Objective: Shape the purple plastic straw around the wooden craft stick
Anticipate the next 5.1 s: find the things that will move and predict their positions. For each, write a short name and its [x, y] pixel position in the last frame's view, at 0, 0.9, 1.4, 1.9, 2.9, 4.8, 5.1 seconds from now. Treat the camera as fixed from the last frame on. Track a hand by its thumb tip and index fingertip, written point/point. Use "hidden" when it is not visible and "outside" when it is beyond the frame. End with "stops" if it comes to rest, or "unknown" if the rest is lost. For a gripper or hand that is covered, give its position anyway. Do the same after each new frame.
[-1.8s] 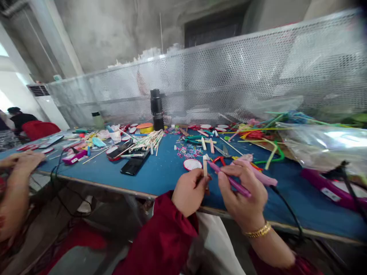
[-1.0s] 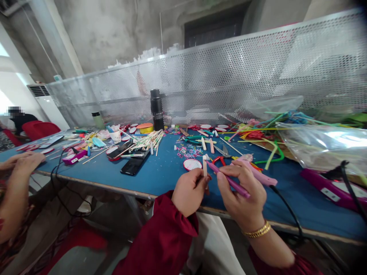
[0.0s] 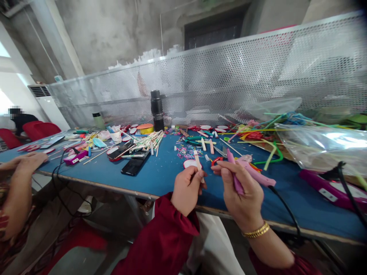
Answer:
wooden craft stick: [198, 162] [196, 139] [192, 131] [188, 124] [196, 138] hidden [191, 153]
purple pen-like tool: [235, 172] [212, 139] [203, 130] [205, 133] [207, 138] [206, 167] [236, 178]
left hand: [205, 170]/[207, 179] [267, 238]/[254, 233] [228, 156]/[221, 169] [198, 128]/[196, 134] [200, 168]/[204, 166] unknown
right hand: [221, 172]/[217, 163] [195, 137]/[201, 134] [191, 132]/[194, 130] [189, 126]/[191, 126] [196, 137]/[200, 137] [191, 171]/[194, 169] [216, 180]/[216, 169]

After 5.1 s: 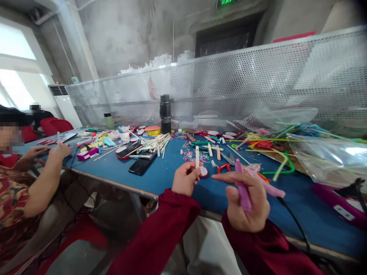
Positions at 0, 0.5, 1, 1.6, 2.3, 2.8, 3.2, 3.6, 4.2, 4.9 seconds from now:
wooden craft stick: [197, 157] [206, 163] [207, 167] [212, 170] stops
purple pen-like tool: [242, 185] [245, 179] [235, 185] stops
left hand: [207, 164]/[204, 167] [213, 171]/[214, 176] [215, 175]/[214, 185] [216, 180]/[216, 191] stops
right hand: [222, 186]/[223, 175] [239, 172]/[238, 169] [227, 178]/[228, 176] stops

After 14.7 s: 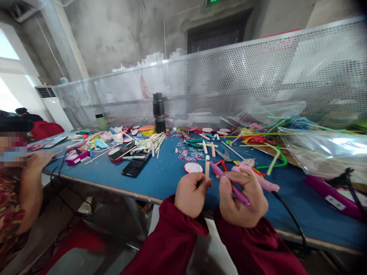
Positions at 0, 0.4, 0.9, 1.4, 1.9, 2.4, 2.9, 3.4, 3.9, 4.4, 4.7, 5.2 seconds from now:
purple pen-like tool: [229, 183] [229, 184] [229, 183] [228, 182] [224, 179] stops
right hand: [223, 176]/[223, 178] [222, 178]/[223, 179] [221, 177]/[223, 179] [219, 177]/[221, 178] [216, 174]/[219, 176] stops

